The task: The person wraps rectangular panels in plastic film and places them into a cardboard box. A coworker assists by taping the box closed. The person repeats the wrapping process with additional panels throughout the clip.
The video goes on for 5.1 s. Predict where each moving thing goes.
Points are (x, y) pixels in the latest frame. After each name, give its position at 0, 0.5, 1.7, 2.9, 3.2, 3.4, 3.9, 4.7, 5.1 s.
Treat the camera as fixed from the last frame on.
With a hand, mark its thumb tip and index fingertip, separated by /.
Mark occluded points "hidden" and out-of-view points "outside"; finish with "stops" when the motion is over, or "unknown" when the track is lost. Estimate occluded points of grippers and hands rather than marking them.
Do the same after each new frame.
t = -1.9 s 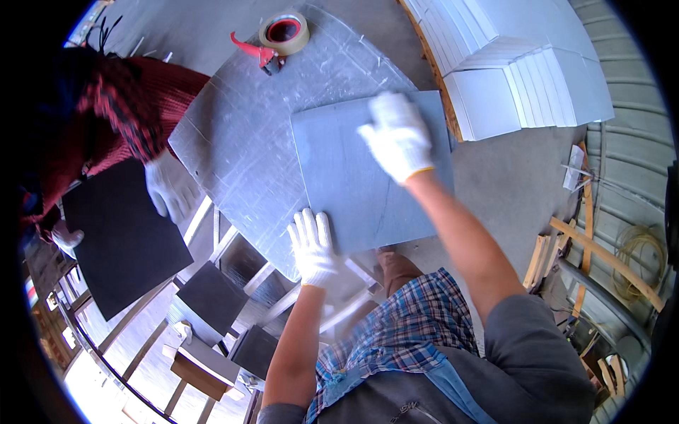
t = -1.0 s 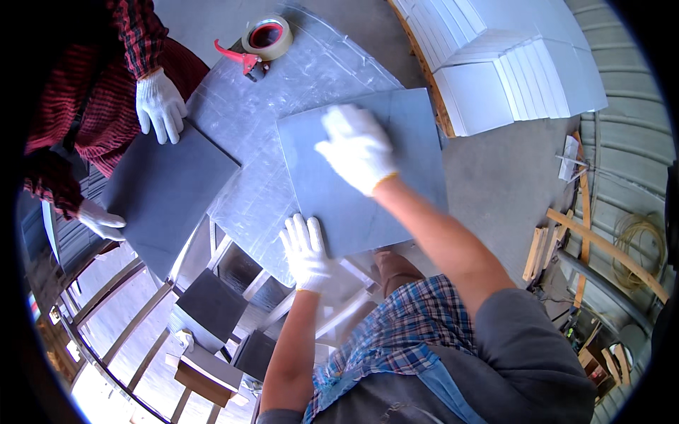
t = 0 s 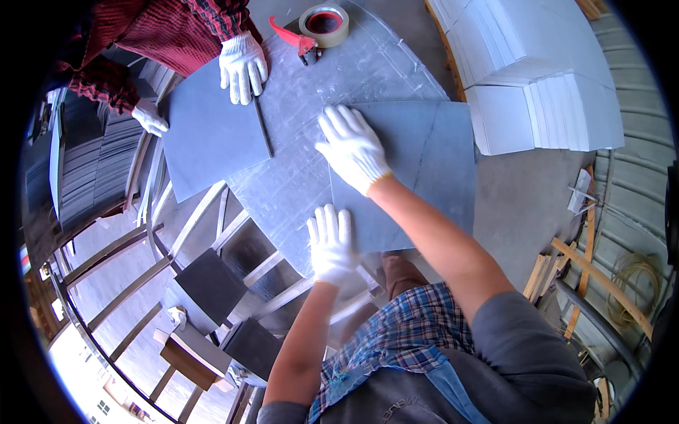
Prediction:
gray square panel: (401, 173) (401, 173) (405, 177) (323, 230) (310, 239) stops
open cardboard box: (194, 358) (194, 358) (194, 358) (194, 358) (194, 358) (194, 358) (199, 364) (204, 348) (273, 289)
left hand: (359, 246)/(341, 211) (357, 241)/(333, 211) (353, 236)/(323, 207) (298, 259)/(283, 251) (300, 283)/(288, 277) (300, 320)/(295, 317) (221, 372)/(227, 376) (242, 362)/(242, 356) (310, 310)/(310, 306)
right hand: (322, 149)/(330, 120) (314, 141)/(322, 108) (395, 239)/(410, 209) (344, 273)/(338, 278) (344, 270)/(337, 274) (349, 288)/(354, 294) (356, 316)/(358, 311) (347, 348)/(350, 344) (377, 323)/(379, 319)

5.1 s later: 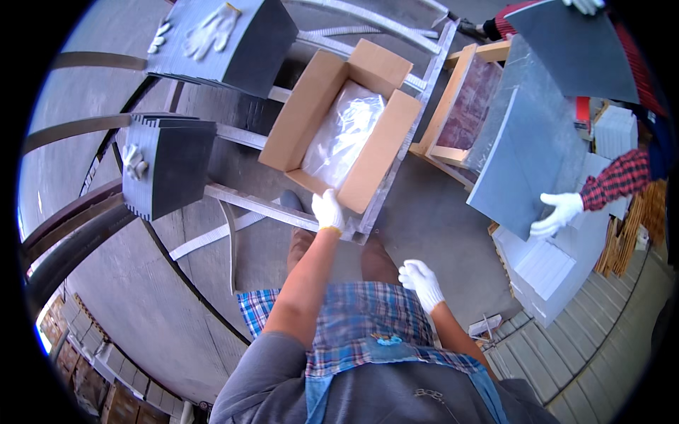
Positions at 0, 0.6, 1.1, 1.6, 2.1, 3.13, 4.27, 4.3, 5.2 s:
open cardboard box: (342, 129) (367, 142) stops
clear plastic film: hidden hidden (376, 142) (453, 249) (449, 298) (484, 182) (518, 132) stops
left hand: (329, 188)/(328, 185) (365, 147)/(345, 131) (380, 158)/(375, 158) (455, 264)/(451, 249) (469, 255)/(463, 241) (479, 118)/(473, 114) (535, 126)/(540, 93) (536, 127)/(540, 93) (544, 132)/(537, 96)
right hand: (409, 265)/(404, 264) (406, 277)/(401, 282) (411, 260)/(405, 259) (493, 253)/(495, 206) (490, 290)/(485, 274) (524, 182)/(525, 183) (551, 112)/(551, 117) (552, 112)/(553, 116) (559, 156)/(558, 160)

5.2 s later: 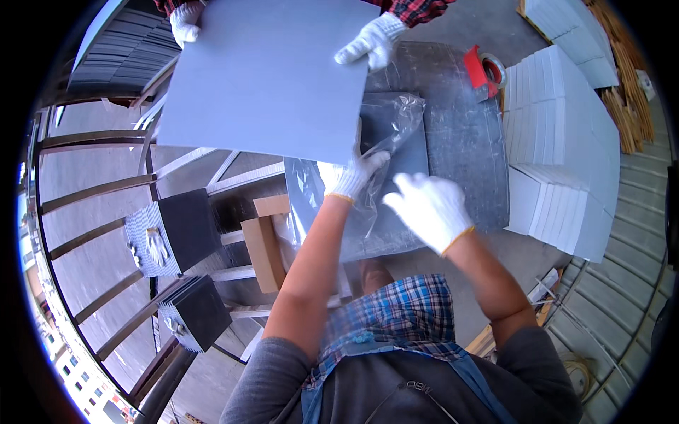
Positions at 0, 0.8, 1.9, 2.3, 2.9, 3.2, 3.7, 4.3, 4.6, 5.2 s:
gray square panel: (271, 79) (271, 79) (271, 79) (347, 152) (351, 163) (350, 175) (352, 175) (357, 171) stops
clear plastic film: (355, 180) (355, 172) (415, 163) hidden hidden hidden hidden hidden hidden hidden
left hand: (387, 156)/(355, 122) (375, 147)/(355, 116) (305, 171)/(295, 163) (302, 162)/(292, 155) (299, 165)/(298, 162) (274, 157)/(296, 161) (314, 181)/(306, 179) (252, 318)/(254, 318) (222, 343)/(219, 347) (208, 338)/(206, 345)
right hand: (384, 201)/(398, 196) (364, 170)/(385, 147) (388, 218)/(413, 191) (423, 217)/(433, 195) (412, 236)/(431, 212) (417, 230)/(438, 206) (421, 207)/(445, 192) (419, 243)/(440, 230) (370, 301)/(381, 283) (335, 326)/(342, 309)

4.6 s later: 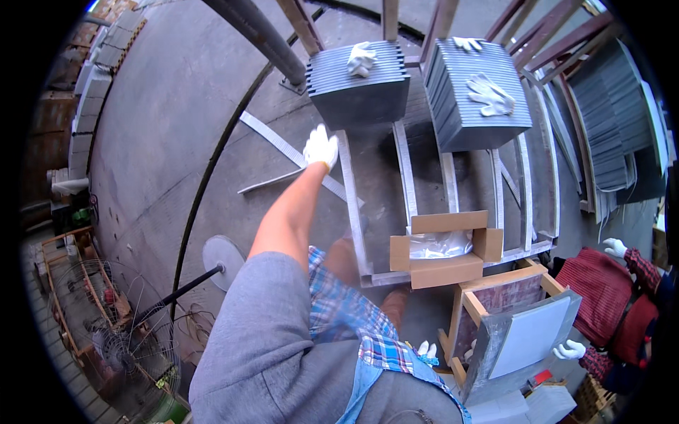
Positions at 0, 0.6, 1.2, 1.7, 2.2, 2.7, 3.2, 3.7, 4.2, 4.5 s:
gray square panel: hidden hidden (368, 105) (379, 129) (354, 178) (390, 272) (441, 354) (480, 372) (483, 370) (480, 362)
left hand: (337, 138)/(321, 125) (328, 104)/(314, 96) (331, 112)/(316, 105) (356, 140)/(352, 137) (335, 168)/(337, 169) (360, 253)/(364, 251) (444, 346)/(435, 337) (495, 359)/(496, 342) (489, 355)/(493, 340) (481, 349)/(469, 344)
right hand: (425, 341)/(433, 342) (414, 325)/(423, 323) (411, 314)/(418, 313) (406, 313)/(412, 311) (398, 270)/(405, 270) (422, 313)/(407, 313) (433, 390)/(425, 383) (459, 397)/(452, 392) (463, 390)/(462, 393) (491, 382)/(491, 390)

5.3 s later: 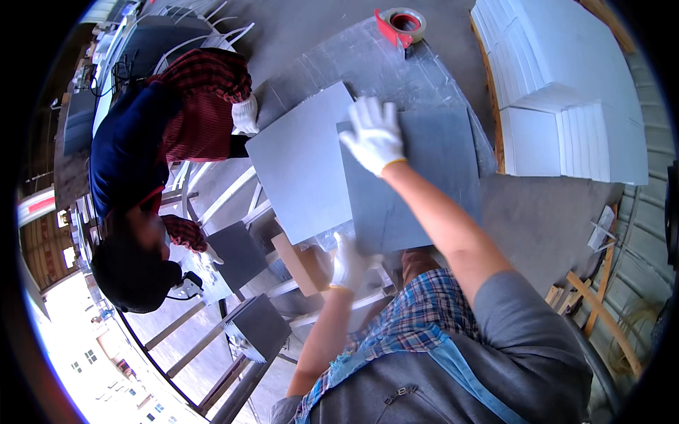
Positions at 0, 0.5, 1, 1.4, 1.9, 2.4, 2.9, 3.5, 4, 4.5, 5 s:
gray square panel: (412, 178) (401, 175) (398, 174) (407, 176) (408, 175) (406, 178) (405, 178) (412, 175) (357, 178) (321, 164) (316, 167)
left hand: (340, 230)/(370, 234) (349, 229)/(367, 232) (354, 229)/(361, 230) (347, 224)/(366, 229) (334, 225)/(370, 231) (356, 230)/(365, 232) (356, 232)/(363, 234) (362, 226)/(367, 226) (322, 233)/(327, 244) (297, 219)/(284, 223) (300, 215)/(284, 224)
right hand: (347, 136)/(360, 109) (445, 170)/(462, 148) (450, 208)/(466, 187) (422, 211)/(442, 188) (397, 220)/(417, 189) (423, 129)/(443, 106) (421, 120)/(438, 98) (480, 173)/(475, 184) (428, 159)/(429, 168) (374, 141)/(391, 150) (361, 131)/(379, 121)

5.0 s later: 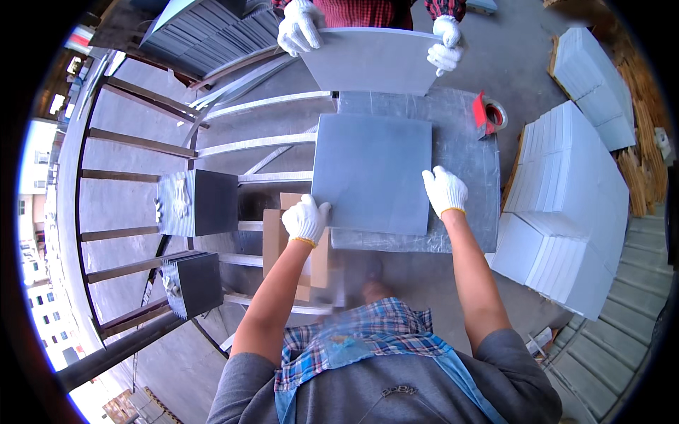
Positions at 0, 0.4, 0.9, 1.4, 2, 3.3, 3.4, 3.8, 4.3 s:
clear plastic film: hidden hidden hidden hidden (305, 236) (237, 295) (237, 297) (244, 314) (264, 299)
left hand: (330, 203)/(308, 202) (330, 171)/(321, 174) (300, 186)/(306, 190) (310, 251)/(297, 248) (304, 244)/(304, 246) (222, 298)/(219, 294) (223, 301)/(218, 290) (242, 309)/(234, 300) (233, 291)/(234, 289)
right hand: (426, 170)/(438, 172) (413, 162)/(439, 152) (398, 167)/(412, 146) (382, 195)/(385, 172) (387, 193)/(391, 171) (246, 274)/(244, 265) (241, 274)/(241, 269) (237, 293)/(237, 289) (281, 264)/(280, 263)

